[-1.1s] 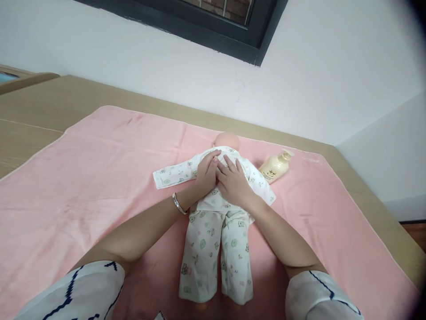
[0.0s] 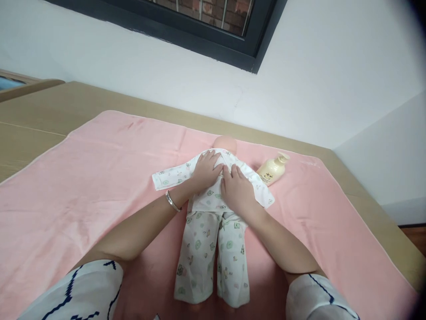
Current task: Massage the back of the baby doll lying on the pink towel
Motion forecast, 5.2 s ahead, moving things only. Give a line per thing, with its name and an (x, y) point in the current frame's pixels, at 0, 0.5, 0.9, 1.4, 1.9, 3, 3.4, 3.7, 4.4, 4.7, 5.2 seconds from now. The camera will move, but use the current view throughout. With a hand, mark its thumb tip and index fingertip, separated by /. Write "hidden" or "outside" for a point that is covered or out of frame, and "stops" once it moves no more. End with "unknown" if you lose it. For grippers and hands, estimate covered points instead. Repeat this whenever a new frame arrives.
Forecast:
left hand: (220, 164)/(221, 155) (222, 167)/(220, 157) (223, 175)/(221, 163) (222, 169)/(221, 158) (223, 171)/(221, 161) (218, 167)/(217, 155) (222, 173)/(219, 160) (218, 169)/(217, 156) stops
right hand: (224, 177)/(225, 164) (228, 174)/(232, 164) (230, 168)/(232, 159) (227, 168)/(229, 158) (227, 168)/(229, 157) (227, 174)/(226, 167) (227, 168)/(229, 158) (226, 174)/(227, 164) (230, 173)/(225, 167) (230, 168)/(227, 161) (227, 174)/(225, 166)

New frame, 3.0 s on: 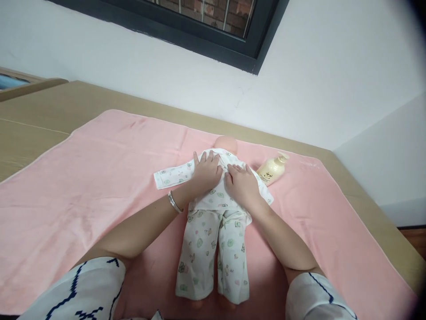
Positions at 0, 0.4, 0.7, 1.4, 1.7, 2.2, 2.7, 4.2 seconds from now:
left hand: (218, 166)/(218, 155) (222, 172)/(219, 159) (219, 167)/(217, 155) (220, 166)/(219, 156) (222, 169)/(221, 160) (220, 167)/(219, 155) (223, 172)/(222, 162) (223, 176)/(224, 164)
right hand: (227, 172)/(226, 166) (227, 167)/(229, 157) (226, 173)/(227, 163) (230, 171)/(225, 166) (230, 167)/(227, 160) stops

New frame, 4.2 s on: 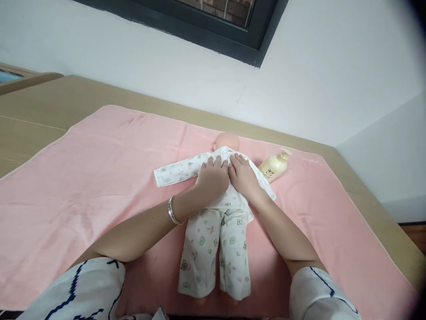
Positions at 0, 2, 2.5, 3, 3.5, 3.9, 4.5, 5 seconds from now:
left hand: (225, 173)/(225, 161) (222, 171)/(224, 162) (222, 170)/(224, 165) (223, 168)/(224, 164) (221, 162)/(224, 161) (224, 167)/(224, 171) (223, 166)/(224, 158) (223, 165)/(222, 156)

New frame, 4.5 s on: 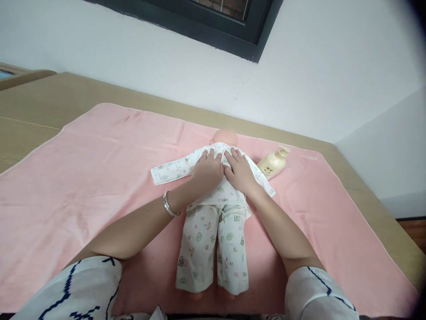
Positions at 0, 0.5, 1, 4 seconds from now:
baby doll in white patterned pajamas: (218, 196) (218, 195) (218, 196) (214, 184)
left hand: (220, 164)/(221, 155) (220, 163)/(220, 154) (220, 162)/(221, 155) outside

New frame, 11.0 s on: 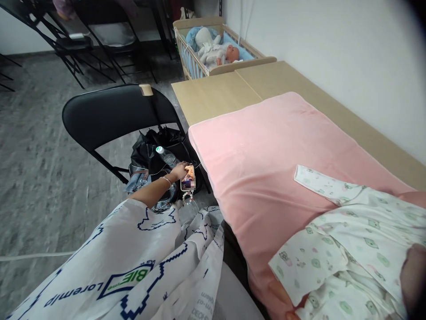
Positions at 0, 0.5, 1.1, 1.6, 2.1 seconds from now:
baby doll in white patterned pajamas: hidden (371, 252) (354, 244) (357, 244) (362, 248)
left hand: (186, 170)/(189, 166) (194, 130)/(188, 124) (421, 222)/(421, 213) (414, 224)/(414, 214) (412, 229)/(413, 216)

